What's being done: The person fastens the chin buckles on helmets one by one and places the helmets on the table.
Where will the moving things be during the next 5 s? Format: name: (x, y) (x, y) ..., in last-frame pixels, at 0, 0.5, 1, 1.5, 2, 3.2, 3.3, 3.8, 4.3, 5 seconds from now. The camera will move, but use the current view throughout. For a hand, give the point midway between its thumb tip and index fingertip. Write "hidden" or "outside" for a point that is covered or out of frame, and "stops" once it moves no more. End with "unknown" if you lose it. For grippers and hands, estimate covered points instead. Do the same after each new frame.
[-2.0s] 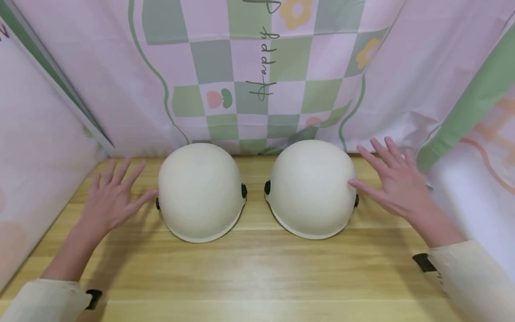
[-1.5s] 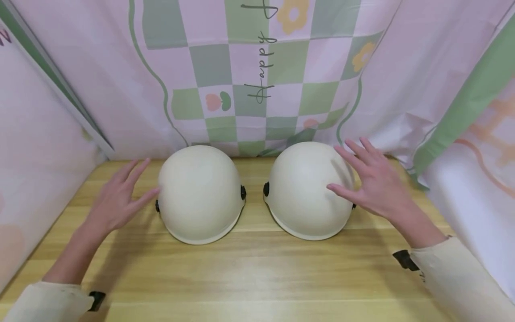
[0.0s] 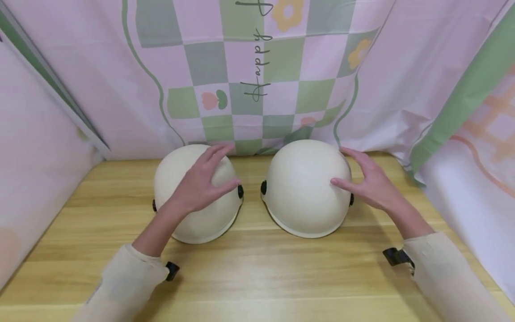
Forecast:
cream helmet with black lining: (308, 188) (308, 188) (308, 188) (308, 188) (308, 188) (308, 188) (308, 188) (312, 183) (313, 182) (312, 178)
left hand: (248, 163) (276, 166) (290, 174) (292, 177) (291, 176) (292, 176) (291, 176) (292, 169) (296, 171) (297, 167)
right hand: (347, 164) (349, 167) (351, 169) (352, 171) (353, 171) (352, 174) (352, 174) (358, 172) (360, 172) (362, 172)

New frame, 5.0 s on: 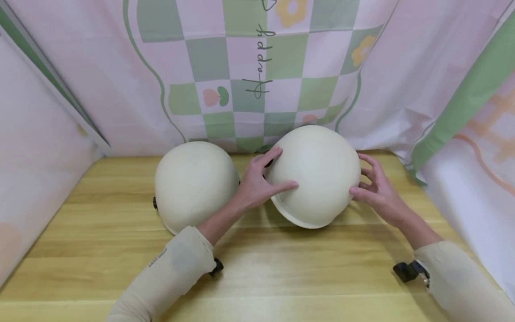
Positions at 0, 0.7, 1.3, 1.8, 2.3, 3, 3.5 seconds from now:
left hand: (299, 166) (301, 161) (300, 152) (298, 146) (294, 144) (295, 141) (306, 140)
right hand: (364, 171) (356, 155) (359, 152) (359, 155) (360, 157) (356, 160) (354, 153)

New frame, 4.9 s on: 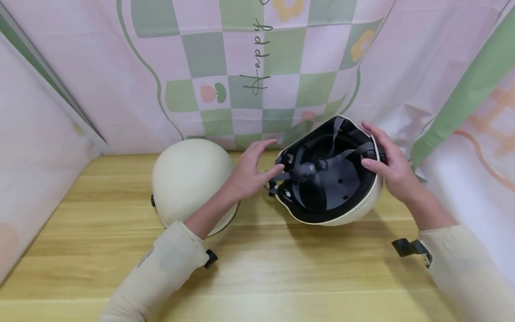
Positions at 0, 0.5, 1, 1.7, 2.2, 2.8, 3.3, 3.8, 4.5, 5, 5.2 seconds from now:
cream helmet with black lining: (328, 172) (326, 173) (322, 178) (321, 181) stops
left hand: (292, 152) (285, 158) (283, 161) (285, 162) (285, 162) (275, 161) (273, 165) (263, 160) (265, 158) (274, 159) (278, 161)
right hand: (373, 141) (374, 151) (371, 162) (374, 163) (375, 161) (372, 159) (374, 160) (373, 154) (364, 152) (329, 174) (321, 178)

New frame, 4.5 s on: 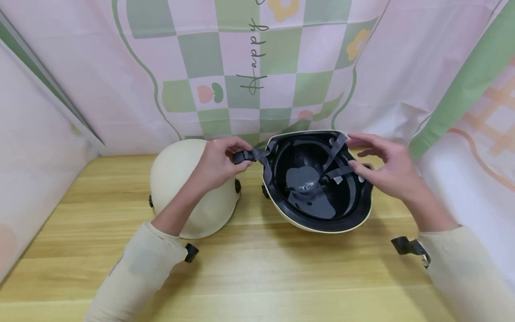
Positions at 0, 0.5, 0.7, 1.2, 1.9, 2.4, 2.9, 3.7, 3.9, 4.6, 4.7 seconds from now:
left hand: (262, 157) (271, 158) (275, 160) (281, 161) (280, 163) (282, 158) (286, 161) (294, 166) (299, 165) (302, 166) (303, 167)
right hand: (360, 151) (325, 173) (317, 177) (307, 183) (306, 192) (311, 201) (319, 189) (323, 171) stops

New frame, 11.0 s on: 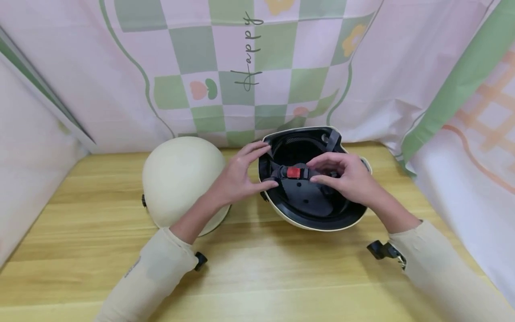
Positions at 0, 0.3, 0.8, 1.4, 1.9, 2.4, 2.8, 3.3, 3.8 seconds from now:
cream helmet with black lining: (314, 179) (314, 180) (313, 180) (312, 178) (314, 179) (318, 175) (321, 174) (324, 173) (327, 173)
left hand: (285, 164) (281, 163) (279, 162) (276, 161) (275, 165) (278, 174) (281, 177) (286, 179) (289, 179)
right hand: (320, 172) (331, 165) (357, 148) (364, 148) (368, 154) (373, 141) (375, 141) (377, 144) (376, 146)

